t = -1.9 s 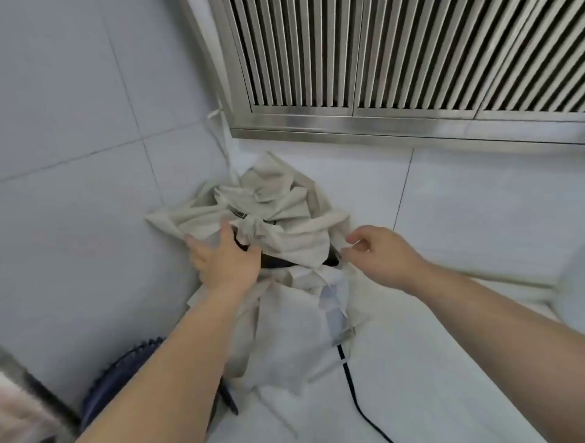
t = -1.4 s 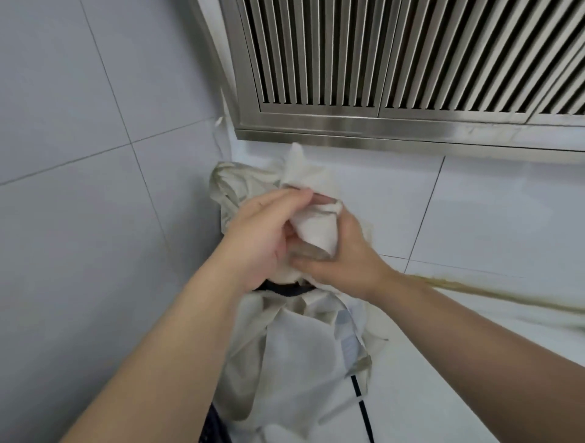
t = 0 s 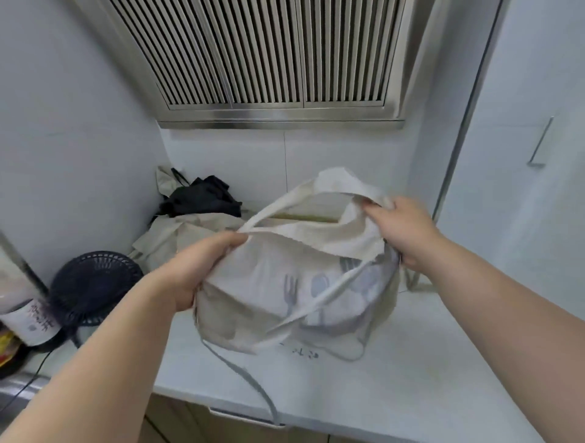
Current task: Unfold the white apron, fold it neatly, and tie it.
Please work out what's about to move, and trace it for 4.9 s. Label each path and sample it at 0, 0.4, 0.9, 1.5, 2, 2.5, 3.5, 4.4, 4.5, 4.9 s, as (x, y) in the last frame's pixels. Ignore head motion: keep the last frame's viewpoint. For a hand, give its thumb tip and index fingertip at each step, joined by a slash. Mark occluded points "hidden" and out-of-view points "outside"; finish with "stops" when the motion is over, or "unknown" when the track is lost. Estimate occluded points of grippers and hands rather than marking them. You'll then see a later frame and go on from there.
white apron with utensil print: (297, 283) (297, 389) outside outside hidden hidden outside (293, 289) (298, 277) (305, 300)
left hand: (255, 239)/(261, 248) (244, 279)/(255, 282) outside outside unknown
right hand: (352, 191)/(355, 209) (357, 249)/(352, 261) (353, 441)/(340, 370) outside unknown

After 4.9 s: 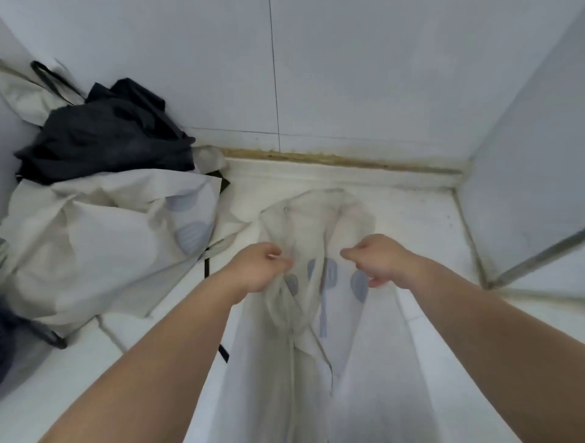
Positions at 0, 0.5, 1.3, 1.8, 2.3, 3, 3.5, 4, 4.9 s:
white apron with utensil print: (322, 338) (315, 340) (316, 360) (308, 376) (294, 370) (288, 360) (300, 366) (302, 369) (294, 354)
left hand: (294, 259)/(283, 251) (289, 285)/(282, 292) (258, 298)/(286, 269) (261, 297)/(247, 290) (220, 288)/(224, 285) (257, 290)/(232, 258) (318, 329)/(325, 333) (349, 327)/(354, 315) (254, 279)/(248, 280)
right hand: (339, 252)/(351, 265) (298, 272)/(315, 280) (281, 337)/(291, 293) (293, 349)/(283, 289) (295, 302)/(293, 282) (352, 244)/(352, 235) (319, 309)/(341, 297) (360, 308)/(352, 299) (352, 304)/(346, 298)

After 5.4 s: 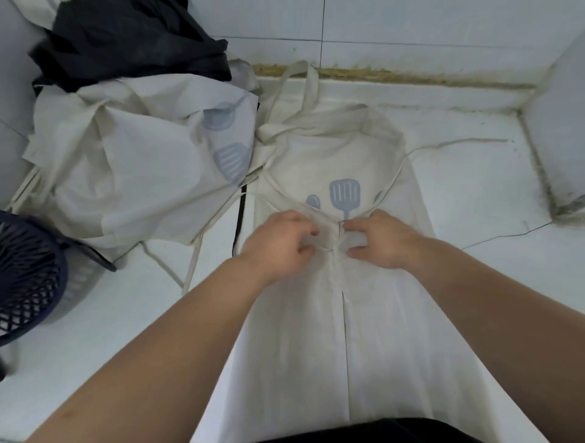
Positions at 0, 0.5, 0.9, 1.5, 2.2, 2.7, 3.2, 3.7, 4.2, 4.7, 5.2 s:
white apron with utensil print: (338, 279) (342, 275) (341, 289) (349, 309) (355, 344) (344, 343) (352, 349) (364, 359) (361, 364) (367, 416) outside
left hand: (310, 244)/(316, 227) (328, 269)/(309, 198) (351, 283)/(348, 251) (348, 316)/(335, 307) (360, 398)/(353, 420) (326, 419)/(347, 378) (377, 434)/(359, 369) (309, 431)/(299, 389) (248, 426)/(209, 434) outside outside
right hand: (346, 247)/(341, 219) (355, 208)/(358, 205) (350, 253)/(357, 224) (448, 317)/(454, 282) (463, 409)/(465, 367) (435, 431)/(435, 392) outside/(433, 394) outside/(439, 396) outside outside outside

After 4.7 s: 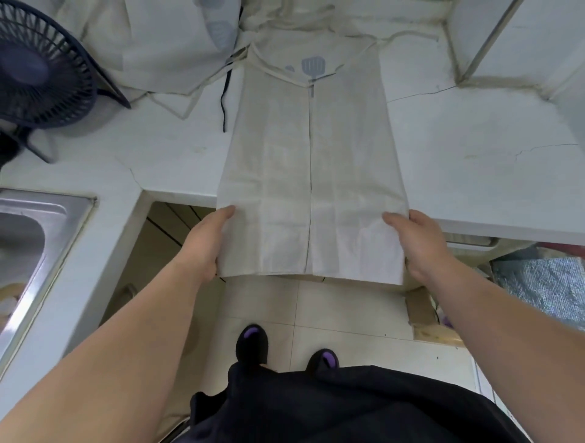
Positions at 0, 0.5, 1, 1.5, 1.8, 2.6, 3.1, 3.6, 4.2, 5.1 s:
white apron with utensil print: (311, 160) (305, 162) (304, 139) (305, 137) (305, 137) (311, 138) (321, 126) (323, 124) (327, 126) (323, 132)
left hand: (235, 205)/(240, 214) (230, 215)/(227, 212) (215, 188)/(205, 217) (209, 185)/(213, 191) (205, 185)/(203, 207) (212, 187)/(231, 185) (230, 184)/(230, 189) (232, 173)/(229, 184) (327, 194)/(331, 171) (248, 207)/(261, 163)
right hand: (380, 215)/(383, 219) (375, 222)/(370, 220) (382, 202)/(407, 234) (384, 190)/(382, 200) (376, 190)/(381, 211) (395, 199)/(389, 197) (397, 191)/(399, 197) (409, 195)/(409, 199) (338, 191)/(336, 165) (366, 220)/(378, 174)

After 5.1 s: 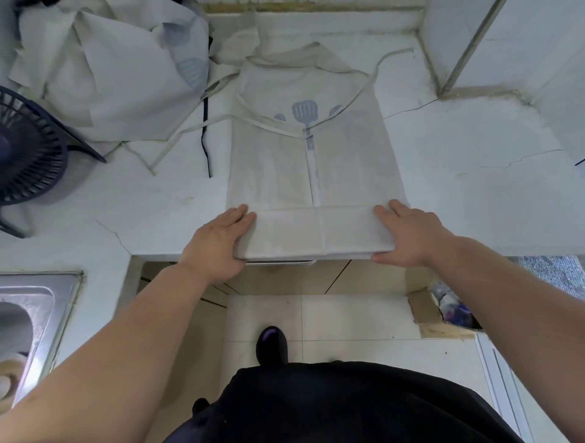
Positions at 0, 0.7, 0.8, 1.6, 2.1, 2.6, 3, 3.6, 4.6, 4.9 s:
white apron with utensil print: (313, 169) (308, 147) (307, 148) (309, 138) (303, 128) (303, 128) (306, 123) (306, 128) (304, 134) (302, 132)
left hand: (246, 256)/(253, 207) (216, 193)/(215, 206) (212, 196)/(212, 206) (285, 217)/(284, 180) (241, 163)/(238, 168) (225, 166)/(213, 156) (306, 177)/(301, 153) (269, 152)/(274, 132) (225, 134)/(221, 140) (209, 142)/(203, 144)
right hand: (368, 254)/(373, 203) (395, 191)/(400, 201) (395, 191)/(402, 199) (337, 188)/(345, 191) (366, 162)/(371, 157) (374, 158)/(386, 145) (323, 170)/(328, 149) (333, 140)/(321, 119) (379, 132)/(385, 133) (359, 127)/(364, 126)

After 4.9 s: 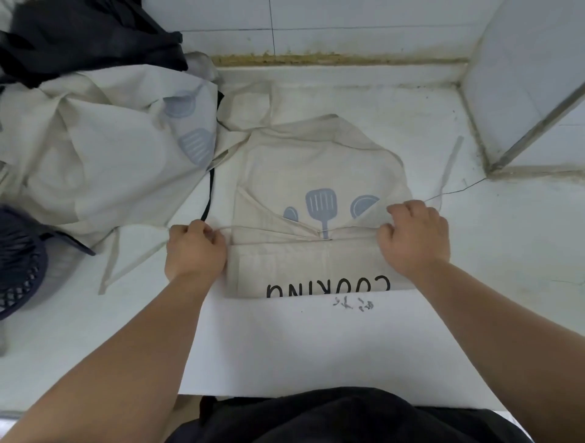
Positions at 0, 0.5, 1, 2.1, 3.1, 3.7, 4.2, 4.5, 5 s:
white apron with utensil print: (322, 221) (326, 216) (322, 193) (323, 183) (325, 202) (324, 215) (328, 203) (327, 201) (336, 205)
left hand: (213, 231)/(207, 228) (321, 300)/(298, 240) (287, 236)/(286, 238) (304, 235)/(295, 194) (320, 222)/(310, 192) (313, 197)/(292, 175) (301, 186)/(287, 154) (303, 186)/(274, 147) (330, 259)/(314, 206)
right hand: (391, 221)/(395, 211) (352, 289)/(345, 229) (348, 223)/(386, 227) (334, 226)/(346, 200) (342, 203)/(353, 182) (344, 171)/(349, 173) (342, 157)/(342, 143) (351, 167)/(371, 141) (342, 254)/(343, 201)

